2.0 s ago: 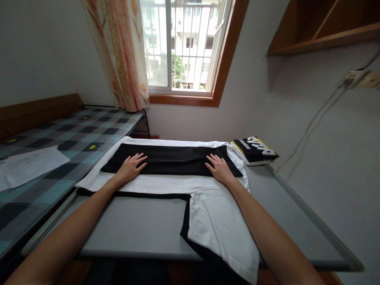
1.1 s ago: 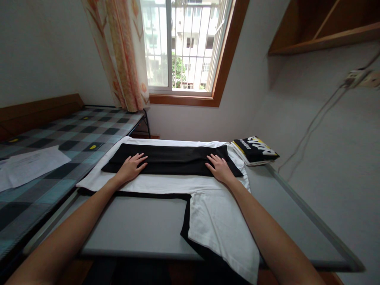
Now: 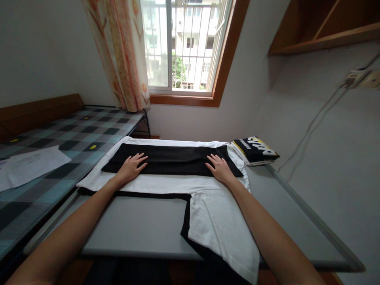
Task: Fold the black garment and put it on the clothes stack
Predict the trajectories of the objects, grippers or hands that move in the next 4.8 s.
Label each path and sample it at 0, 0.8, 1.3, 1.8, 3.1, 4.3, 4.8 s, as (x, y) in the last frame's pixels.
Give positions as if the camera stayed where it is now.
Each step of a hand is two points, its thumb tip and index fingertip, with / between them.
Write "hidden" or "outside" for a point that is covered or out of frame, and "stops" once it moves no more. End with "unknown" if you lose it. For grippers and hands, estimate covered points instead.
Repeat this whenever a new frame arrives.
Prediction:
black garment: (175, 160) (175, 160) (175, 160) (176, 160) (175, 160) (185, 161) (187, 161)
left hand: (146, 164)/(148, 157) (147, 164)/(147, 156) (122, 158)/(118, 157) (116, 159)/(115, 160) (120, 158)/(118, 151) (172, 159)/(174, 160) (169, 162)/(172, 164)

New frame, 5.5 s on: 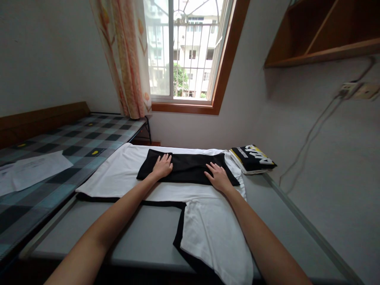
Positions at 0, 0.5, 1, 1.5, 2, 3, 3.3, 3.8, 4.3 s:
left hand: (172, 164)/(171, 156) (172, 163)/(176, 158) (169, 162)/(167, 156) (163, 161)/(161, 154) (176, 164)/(176, 158) (175, 164)/(175, 161) stops

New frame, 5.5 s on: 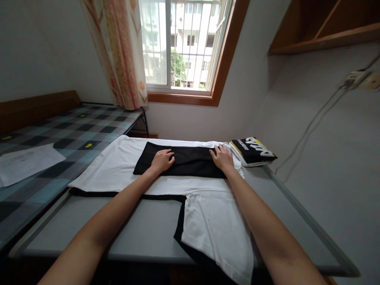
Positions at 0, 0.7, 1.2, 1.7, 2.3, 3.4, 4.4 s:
black garment: (183, 161) (183, 161) (184, 161) (184, 161) (185, 160) (174, 161) (170, 160)
left hand: (174, 157)/(174, 154) (174, 157)/(175, 154) (174, 157)/(174, 154) (174, 157)/(174, 154) (174, 157)/(175, 154) (171, 158)/(173, 154) (188, 159)/(187, 152)
right hand: (211, 151)/(214, 146) (224, 152)/(228, 156) (220, 156)/(226, 159) unknown

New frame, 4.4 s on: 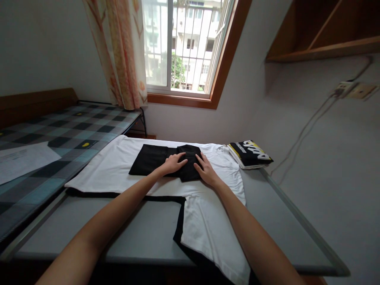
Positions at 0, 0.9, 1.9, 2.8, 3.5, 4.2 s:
left hand: (187, 160)/(186, 154) (184, 162)/(185, 148) (187, 170)/(184, 165) (186, 170)/(188, 170) (183, 173)/(186, 173) (177, 174)/(181, 177)
right hand: (194, 164)/(194, 154) (187, 177)/(186, 158) (191, 173)/(189, 172) (199, 172)/(196, 172) (200, 176)/(198, 175) (187, 174)/(185, 172)

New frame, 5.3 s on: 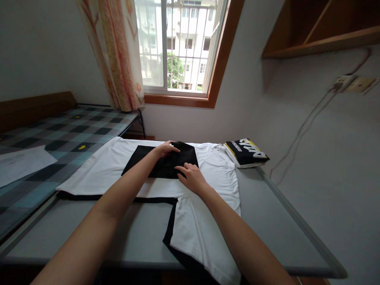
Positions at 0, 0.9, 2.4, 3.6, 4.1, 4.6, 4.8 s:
left hand: (181, 152)/(178, 145) (177, 153)/(173, 143) (170, 160)/(173, 155) (160, 161)/(159, 156) (160, 158)/(161, 157) (169, 155)/(169, 151) (171, 159)/(172, 156)
right hand: (178, 174)/(175, 168) (177, 175)/(175, 164) (173, 169)/(168, 164) (175, 171)/(176, 159) stops

